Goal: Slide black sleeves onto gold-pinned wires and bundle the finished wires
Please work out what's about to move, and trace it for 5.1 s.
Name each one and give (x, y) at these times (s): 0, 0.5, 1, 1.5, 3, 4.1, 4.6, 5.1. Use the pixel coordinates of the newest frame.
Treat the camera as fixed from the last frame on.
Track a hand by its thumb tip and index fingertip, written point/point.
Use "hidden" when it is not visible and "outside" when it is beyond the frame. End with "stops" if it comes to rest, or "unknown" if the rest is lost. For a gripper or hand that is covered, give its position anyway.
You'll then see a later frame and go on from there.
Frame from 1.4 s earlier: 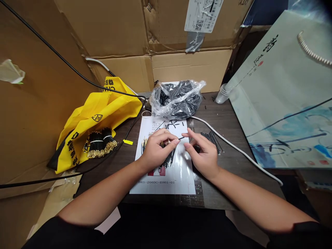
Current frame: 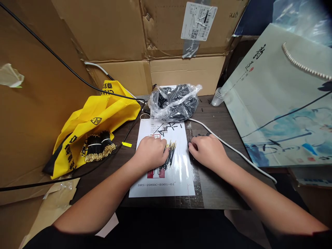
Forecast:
black gold-pinned wire: hidden hidden (175, 140) (179, 144) (178, 144) (175, 143) (172, 147) hidden
short black sleeve: hidden (173, 126) (181, 134) (184, 142) (180, 143) (180, 140) (174, 137) hidden
left hand: (168, 148)/(161, 148) (166, 147)/(161, 151) (172, 145)/(175, 141) (175, 148)/(178, 144) (175, 149)/(176, 147) (176, 145)/(178, 145) (177, 142)/(181, 142) (174, 145)/(168, 150)
right hand: (192, 143)/(196, 149) (177, 127)/(176, 129) (184, 134)/(178, 130) (188, 142)/(188, 138) (183, 144)/(180, 142) (184, 146)/(180, 136) (172, 156)/(174, 160) (190, 154)/(194, 160)

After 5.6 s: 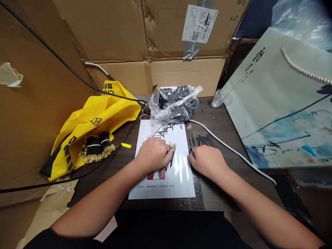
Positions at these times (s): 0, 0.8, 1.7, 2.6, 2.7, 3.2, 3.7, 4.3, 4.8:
short black sleeve: (181, 127) (181, 127) (180, 126) (182, 144) stops
left hand: (174, 150)/(164, 153) (174, 149)/(165, 153) (167, 150)/(163, 152) (173, 144)/(174, 145) (174, 145)/(176, 145) (175, 146)/(177, 146) (175, 147)/(177, 146) (176, 148)/(178, 146) (179, 149)/(181, 147)
right hand: (193, 153)/(197, 160) (191, 141)/(189, 136) (182, 126)/(182, 128) (186, 147)/(181, 145) (186, 148)/(181, 144) (185, 148)/(180, 145) (185, 147)/(181, 145) (184, 148)/(181, 146) (184, 146)/(184, 144)

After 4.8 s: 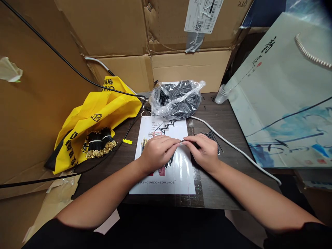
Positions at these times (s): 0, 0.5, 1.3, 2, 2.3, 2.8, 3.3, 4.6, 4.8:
black gold-pinned wire: (179, 142) (176, 143) (173, 145) hidden hidden hidden hidden hidden hidden
short black sleeve: (182, 141) (180, 140) (173, 134) hidden hidden hidden hidden hidden hidden
short black sleeve: hidden hidden hidden hidden hidden hidden (163, 122) (186, 138) (186, 137)
left hand: (179, 146)/(181, 144) (179, 144)/(180, 144) (179, 141)/(174, 143) (173, 144)/(167, 147) (170, 145)/(164, 145) (168, 144)/(163, 145) (169, 146)/(163, 146) (176, 145)/(175, 145) (176, 145)/(176, 144)
right hand: (185, 143)/(184, 141) (186, 147)/(181, 136) (174, 152)/(175, 156) (193, 147)/(197, 154) (197, 144)/(199, 147) (174, 133)/(171, 129) (166, 127)/(166, 128) (189, 138)/(188, 134) (188, 138)/(188, 134)

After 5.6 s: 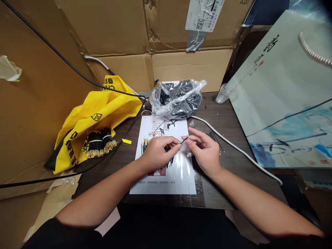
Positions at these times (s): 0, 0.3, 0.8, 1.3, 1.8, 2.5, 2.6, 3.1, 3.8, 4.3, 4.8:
short black sleeve: (185, 140) (174, 130) hidden hidden hidden hidden hidden hidden hidden hidden hidden
black gold-pinned wire: hidden hidden hidden hidden hidden (174, 135) (179, 138) (181, 141) (181, 141) (179, 142) (174, 143)
short black sleeve: hidden hidden hidden hidden (167, 125) (189, 136) (188, 136) (185, 139) (185, 140) (183, 142) (180, 138)
left hand: (180, 146)/(181, 147) (180, 139)/(177, 139) (173, 143)/(164, 146) (168, 144)/(158, 144) (165, 142)/(160, 146) (172, 137)/(175, 141) (176, 140)/(180, 142) (180, 145)/(182, 144) (180, 145)/(182, 145) (180, 145)/(182, 144) (179, 141)/(178, 143)
right hand: (188, 141)/(189, 129) (179, 150)/(179, 153) (194, 151)/(199, 159) (192, 147)/(200, 151) (169, 127)/(168, 127) (190, 137)/(191, 136) (190, 138)/(191, 131) (189, 142)/(189, 138) (188, 142)/(188, 138) (186, 144)/(184, 141) (185, 146)/(184, 137)

